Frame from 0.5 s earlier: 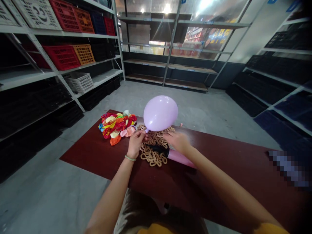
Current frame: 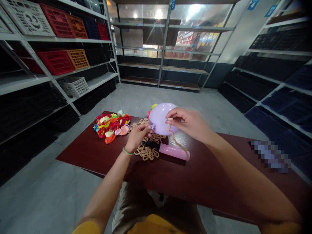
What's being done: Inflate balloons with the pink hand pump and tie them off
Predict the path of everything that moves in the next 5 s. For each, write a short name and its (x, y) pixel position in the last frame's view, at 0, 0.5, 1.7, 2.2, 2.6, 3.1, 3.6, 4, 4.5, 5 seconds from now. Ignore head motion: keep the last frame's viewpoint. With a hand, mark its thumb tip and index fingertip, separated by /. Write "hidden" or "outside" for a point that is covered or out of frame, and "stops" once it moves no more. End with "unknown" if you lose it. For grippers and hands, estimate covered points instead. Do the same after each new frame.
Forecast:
inflated lavender balloon: (163, 118) (182, 136) (175, 107) (184, 113) (184, 122) (189, 145) (206, 157) (206, 163) (199, 168) (195, 196)
tan elastic band: (176, 142) (162, 132) (160, 124) (160, 129) (168, 135) (181, 122) (201, 127) (195, 130) (183, 137) (170, 138)
left hand: (153, 127)/(152, 129) (158, 135)/(160, 137) (159, 121)/(156, 126) (156, 121)/(153, 126) (157, 125)/(157, 128) (165, 128)/(167, 126) (181, 137)/(187, 129) (184, 147)/(186, 146) (170, 154)/(181, 161) (167, 156)/(166, 160)
right hand: (168, 121)/(167, 120) (161, 123)/(160, 119) (156, 131)/(151, 126) (156, 131)/(151, 133) (170, 136)/(171, 140) (193, 113)/(187, 123) (215, 113)/(210, 127) (205, 116)/(195, 126) (188, 121)/(186, 135) (173, 121)/(176, 135)

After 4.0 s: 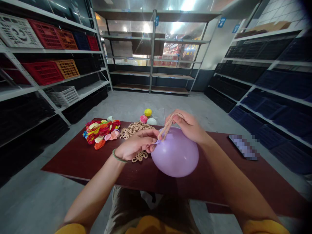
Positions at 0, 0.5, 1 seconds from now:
inflated lavender balloon: (175, 152) (169, 157) (165, 179)
tan elastic band: (167, 127) (156, 133) (148, 135)
left hand: (158, 142)/(160, 141) (149, 149)/(157, 154) (145, 150)/(145, 154)
right hand: (172, 115)/(168, 123) (158, 119)/(160, 131) (149, 121)/(153, 132)

